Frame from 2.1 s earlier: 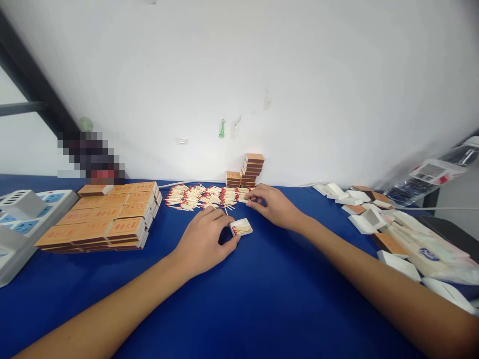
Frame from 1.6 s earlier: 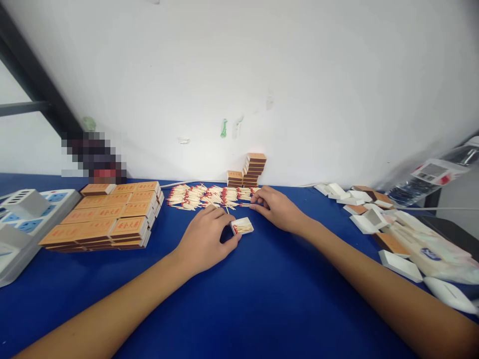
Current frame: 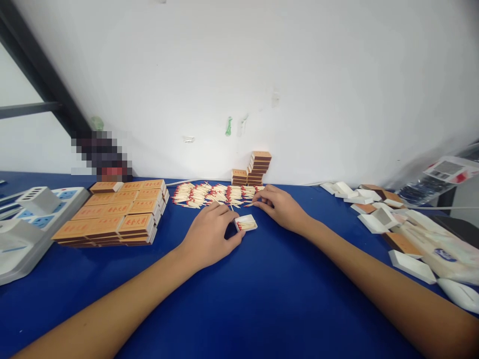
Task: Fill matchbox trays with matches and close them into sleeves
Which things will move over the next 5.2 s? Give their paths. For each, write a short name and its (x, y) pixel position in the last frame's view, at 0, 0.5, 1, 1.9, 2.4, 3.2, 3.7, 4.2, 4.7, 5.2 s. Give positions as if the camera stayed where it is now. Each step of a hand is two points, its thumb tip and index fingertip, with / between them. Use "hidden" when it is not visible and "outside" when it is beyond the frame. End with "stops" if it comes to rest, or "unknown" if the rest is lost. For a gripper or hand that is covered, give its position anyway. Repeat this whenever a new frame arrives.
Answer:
red-tipped match: (250, 204) (252, 208) (250, 201) (253, 206) (252, 208) (244, 215) (245, 218) hidden hidden hidden
right hand: (256, 203)/(253, 204) (260, 206)/(262, 209) (256, 203)/(253, 203) (262, 203)/(263, 208) (256, 208)/(259, 210) (251, 216)/(253, 218) (249, 219)/(249, 220) (256, 202)/(254, 203) (257, 199)/(258, 203) (263, 204)/(265, 211)

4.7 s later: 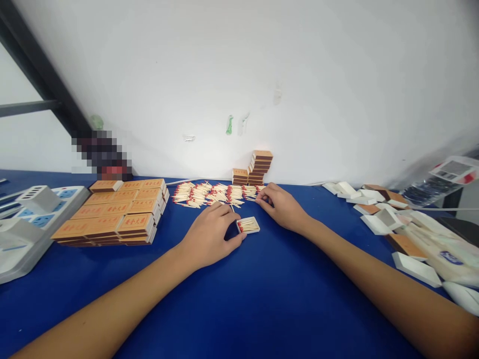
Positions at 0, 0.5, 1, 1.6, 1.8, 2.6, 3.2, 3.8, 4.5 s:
red-tipped match: (252, 199) (254, 205) (258, 201) (259, 204) (254, 210) (262, 207) (263, 208) (263, 205) (256, 215)
right hand: (258, 199)/(259, 202) (264, 204)/(266, 210) (271, 199)/(271, 205) (271, 201)/(271, 206) (266, 206)/(267, 214) (275, 204)/(275, 209) (275, 205)/(273, 210) (276, 204)/(275, 208) (268, 213)/(267, 217)

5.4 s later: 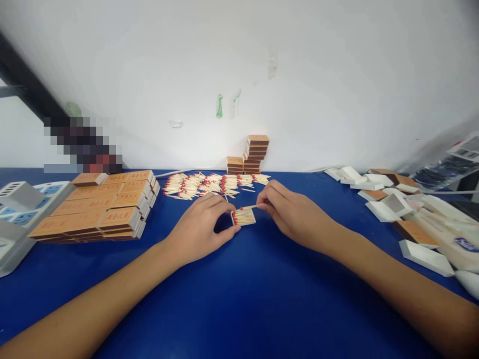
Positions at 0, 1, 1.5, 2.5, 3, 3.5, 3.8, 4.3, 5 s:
red-tipped match: hidden (248, 190) (247, 191) (242, 212) hidden hidden hidden hidden hidden
red-tipped match: hidden hidden hidden hidden hidden (246, 196) (236, 211) hidden hidden
right hand: (261, 204)/(261, 209) (256, 193)/(256, 189) (254, 191)/(257, 195) (252, 208)/(252, 211) (252, 189)/(245, 186) (251, 192)/(253, 196) (243, 207)/(243, 211) (247, 186)/(249, 187) (254, 190)/(255, 192)

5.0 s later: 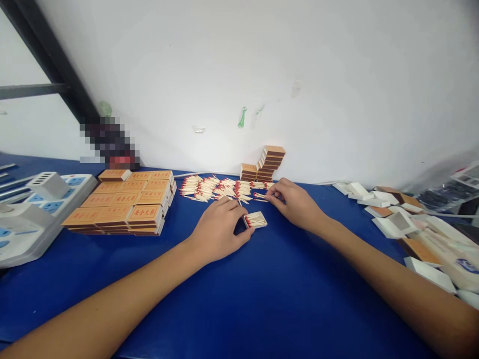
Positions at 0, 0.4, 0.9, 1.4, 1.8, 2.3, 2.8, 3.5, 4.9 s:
red-tipped match: (260, 199) (259, 204) (253, 217) hidden hidden hidden hidden hidden hidden
red-tipped match: hidden hidden hidden (259, 197) (259, 196) (258, 197) (258, 197) (261, 200) (254, 212)
right hand: (268, 196)/(268, 197) (264, 203)/(265, 204) (262, 216)/(263, 220) (266, 198)/(268, 199) (267, 199)/(269, 201) (264, 199)/(266, 201) (265, 199)/(267, 203) (271, 201)/(270, 204) (263, 211)/(261, 215)

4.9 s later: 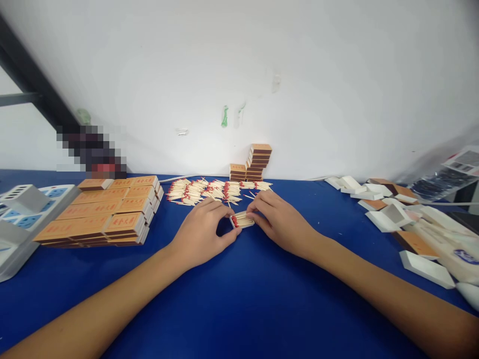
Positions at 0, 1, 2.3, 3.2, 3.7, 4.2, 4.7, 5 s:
red-tipped match: hidden hidden (260, 193) (244, 215) hidden hidden hidden hidden
red-tipped match: hidden hidden hidden hidden (257, 193) (258, 191) (243, 211) (246, 213)
right hand: (250, 212)/(249, 217) (252, 208)/(253, 212) (267, 194)/(267, 197) (252, 213)/(252, 216) (265, 195)/(265, 198) (267, 193)/(268, 197) (253, 213)/(255, 217) (255, 214)/(259, 219)

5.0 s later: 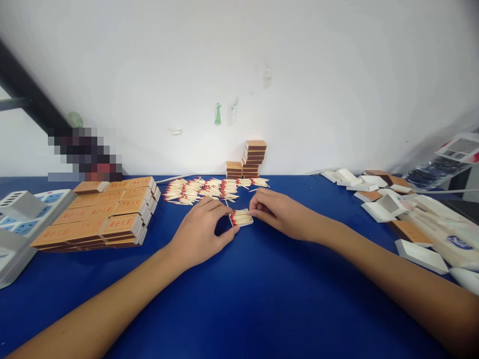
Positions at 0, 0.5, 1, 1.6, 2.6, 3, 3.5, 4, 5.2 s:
white matchbox tray: (242, 218) (242, 220) (241, 221) (242, 221) (247, 224) (246, 224) (245, 224) (252, 219) (259, 220)
orange matchbox sleeve: (256, 144) (256, 144) (256, 144) (256, 144) (256, 144) (256, 144) (255, 142) (251, 138) (236, 226)
left hand: (237, 226)/(235, 218) (238, 228)/(236, 219) (238, 229)/(237, 220) (238, 229)/(237, 219) (242, 232)/(242, 221) (235, 180)/(230, 170) (255, 150)/(253, 144) (251, 150)/(249, 133) (242, 245)/(240, 219)
right hand: (252, 211)/(256, 216) (251, 213)/(252, 216) (247, 223)/(242, 225) (247, 220)/(237, 220) (275, 202)/(273, 199) (255, 236)/(245, 218) (254, 233)/(247, 220) (261, 226)/(255, 215) (268, 224)/(256, 211)

